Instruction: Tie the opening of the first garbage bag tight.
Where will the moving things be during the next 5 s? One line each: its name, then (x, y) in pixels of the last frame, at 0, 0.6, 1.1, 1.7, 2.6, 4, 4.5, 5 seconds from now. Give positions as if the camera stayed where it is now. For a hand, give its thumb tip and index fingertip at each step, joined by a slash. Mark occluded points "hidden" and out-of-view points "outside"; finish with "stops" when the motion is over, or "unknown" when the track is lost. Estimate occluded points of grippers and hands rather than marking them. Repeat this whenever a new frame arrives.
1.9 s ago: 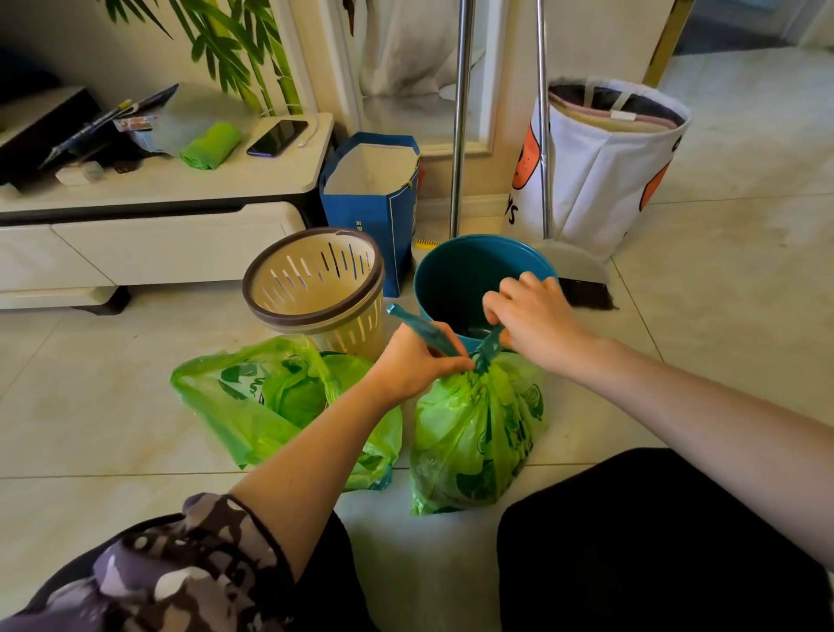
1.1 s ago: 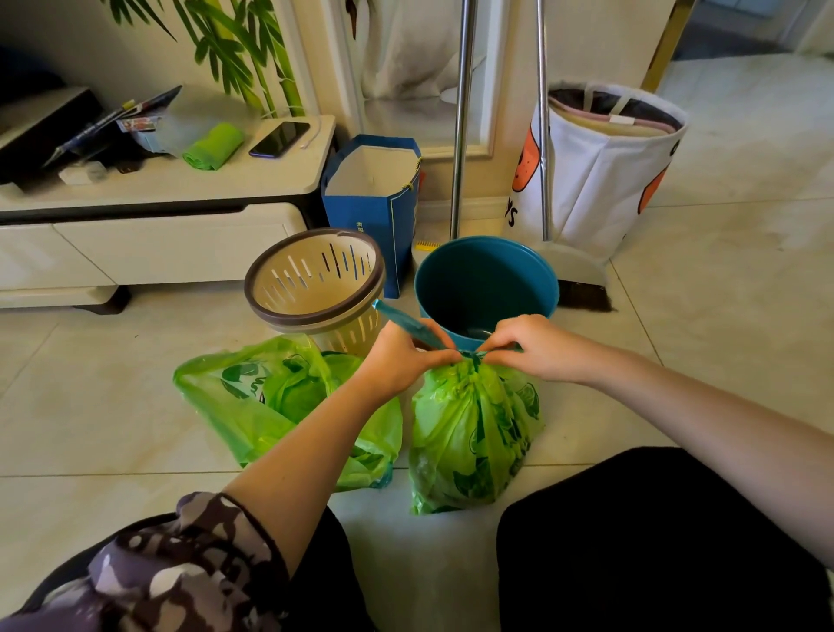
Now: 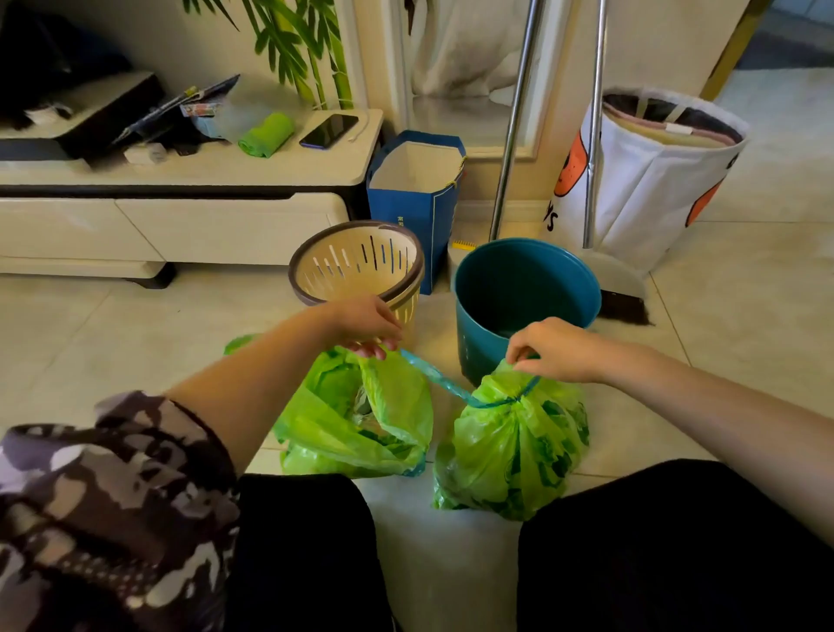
green drawstring garbage bag: (512, 447) (484, 441) stops
green drawstring garbage bag: (352, 410) (284, 403) (256, 401) (258, 403) (180, 405) (205, 383) (223, 356) (245, 363)
left hand: (398, 335)/(399, 336) (241, 349)/(239, 347) (261, 336)/(256, 327) (264, 368)/(264, 368) (258, 271)/(261, 282) (390, 351)/(387, 325) (398, 346)/(391, 335) (377, 345)/(379, 361)
right hand: (518, 365)/(508, 365) (383, 459)/(380, 424) (420, 480)/(410, 454) (381, 418)/(390, 418) (362, 302)/(353, 303) (313, 262)/(305, 256) (326, 228)/(313, 231) (363, 201)/(355, 182)

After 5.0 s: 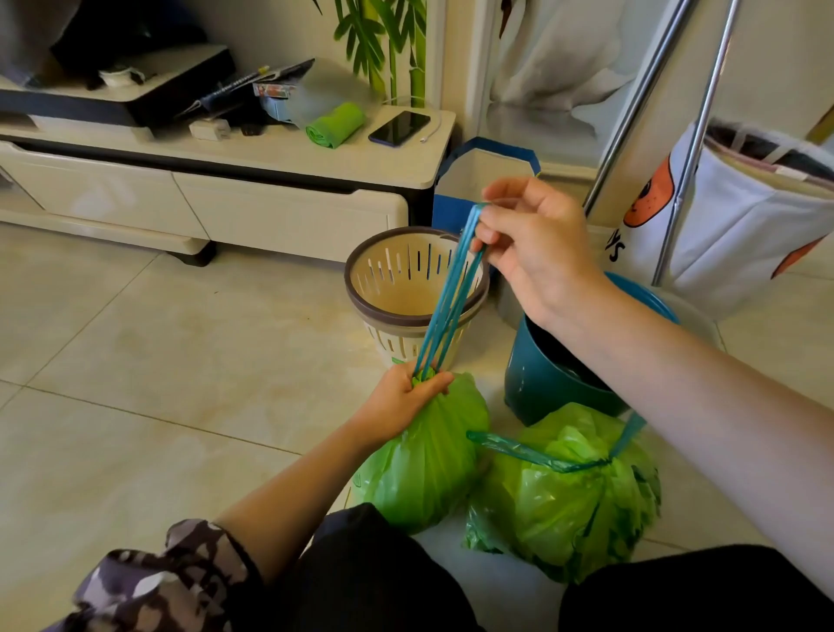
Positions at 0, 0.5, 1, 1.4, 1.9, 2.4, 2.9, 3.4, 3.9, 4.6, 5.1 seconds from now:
green drawstring garbage bag: (424, 456) (420, 462) (414, 467) (412, 458) (412, 470) stops
left hand: (450, 374)/(447, 392) (424, 361)/(426, 394) (428, 380)/(431, 380) (412, 357)/(428, 357) (424, 381)/(430, 392) (454, 379)/(448, 406) (429, 356)/(438, 375) (426, 390)/(435, 377) (428, 381)/(423, 377) (427, 386)/(412, 387) (424, 388)/(418, 387)
right hand: (480, 219)/(479, 198) (447, 330)/(454, 314) (415, 371)/(409, 364) (450, 363)/(449, 367) (460, 329)/(451, 339) (461, 347)/(448, 337) (452, 375)/(455, 403) (432, 396)/(427, 390) (438, 388)/(430, 391) (431, 399)/(422, 393) (440, 379)/(436, 377)

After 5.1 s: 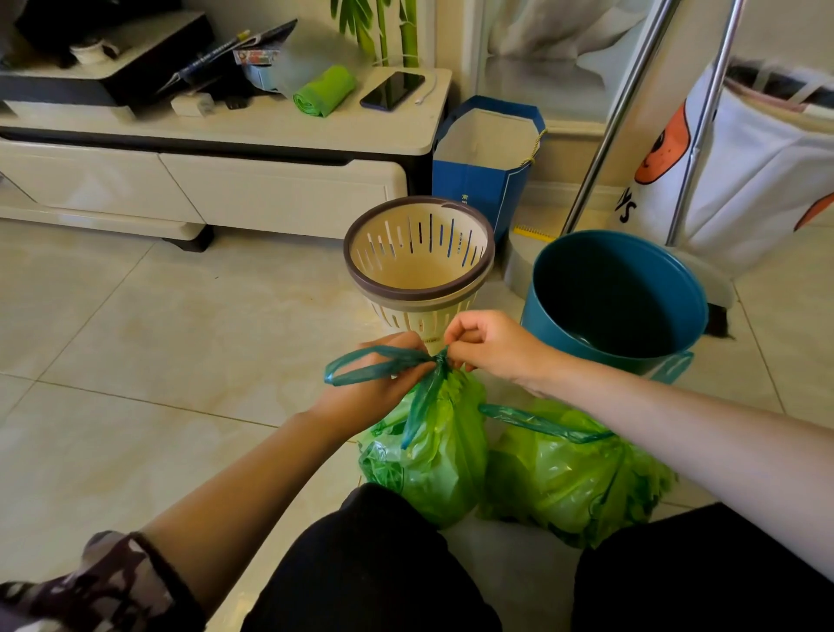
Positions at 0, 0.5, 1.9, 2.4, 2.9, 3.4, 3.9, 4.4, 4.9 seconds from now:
green drawstring garbage bag: (576, 469) (576, 469) (576, 469) (576, 469) (576, 469) (599, 463) (612, 470) (601, 477) (597, 437)
green drawstring garbage bag: (426, 447) (425, 446) (436, 471) (455, 471) (465, 479) (479, 477) (474, 475) (462, 470) (457, 413)
left hand: (432, 362)/(425, 362) (440, 361)/(434, 358) (422, 285)/(423, 299) (500, 290)/(518, 319) (521, 266)/(526, 289) (521, 282)/(524, 279) (504, 289)/(520, 290) (494, 293)/(507, 293) (508, 285)/(516, 301)
right hand: (448, 353)/(444, 350) (448, 342)/(444, 344) (498, 298)/(469, 279) (506, 285)/(490, 246) (599, 320)/(592, 309) (662, 373)/(670, 405) (640, 333)/(646, 339) (549, 452)/(562, 426) (549, 340)/(562, 339)

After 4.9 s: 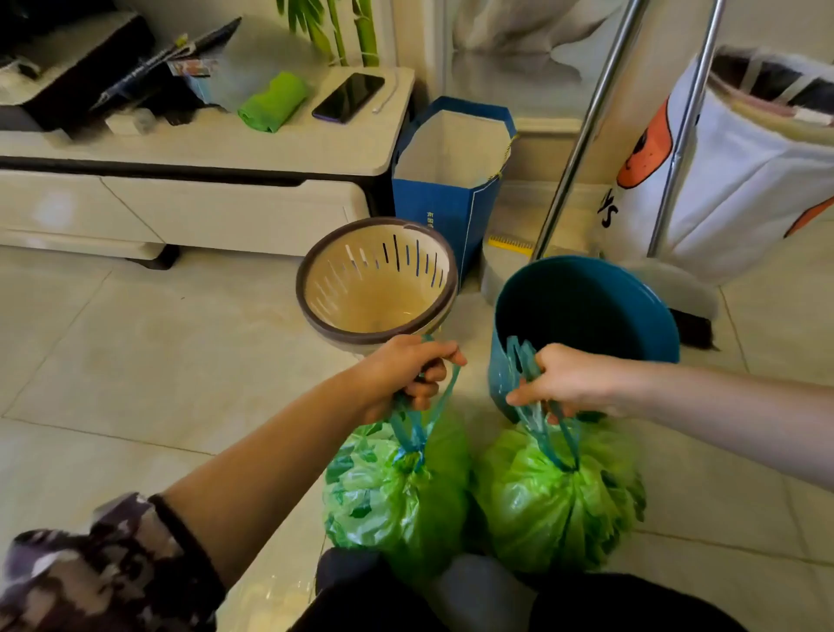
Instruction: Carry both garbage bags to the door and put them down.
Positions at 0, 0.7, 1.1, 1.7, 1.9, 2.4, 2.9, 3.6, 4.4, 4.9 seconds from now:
green drawstring garbage bag: (558, 495) (654, 437) hidden hidden hidden hidden hidden hidden hidden hidden
green drawstring garbage bag: (396, 498) (441, 360) hidden hidden hidden hidden hidden hidden hidden hidden
left hand: (455, 346)/(464, 364) (482, 355)/(478, 402) unknown
right hand: (502, 403)/(517, 399) (766, 530)/outside unknown

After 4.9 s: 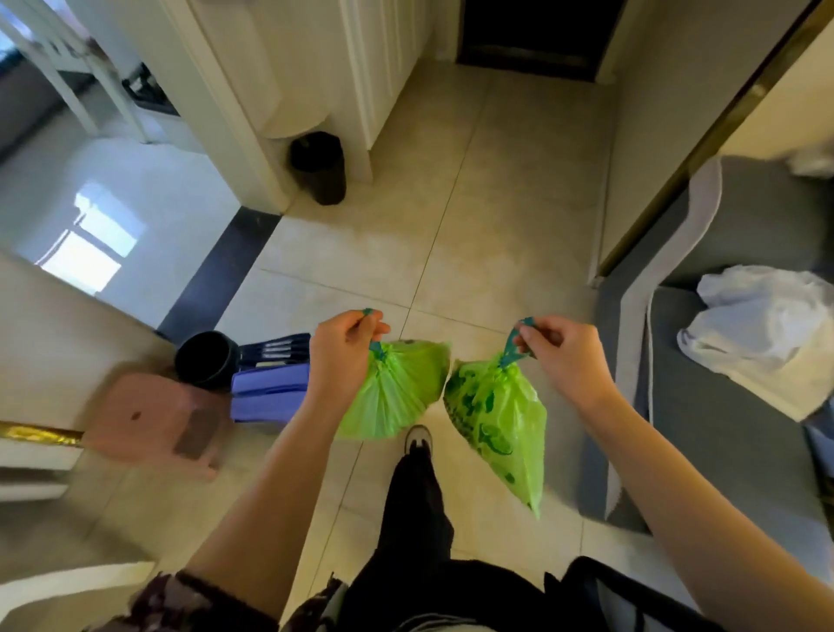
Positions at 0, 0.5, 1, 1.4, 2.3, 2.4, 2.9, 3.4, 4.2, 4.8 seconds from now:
green drawstring garbage bag: (499, 420) (506, 179) (539, 39) outside outside outside outside outside outside outside
green drawstring garbage bag: (395, 388) (438, 167) (483, 33) outside outside outside outside outside outside outside
left hand: (374, 316)/(385, 324) (435, 115)/(442, 120) outside outside outside outside outside outside outside outside
right hand: (522, 329)/(516, 331) (543, 107)/(538, 105) outside outside outside outside outside outside outside outside

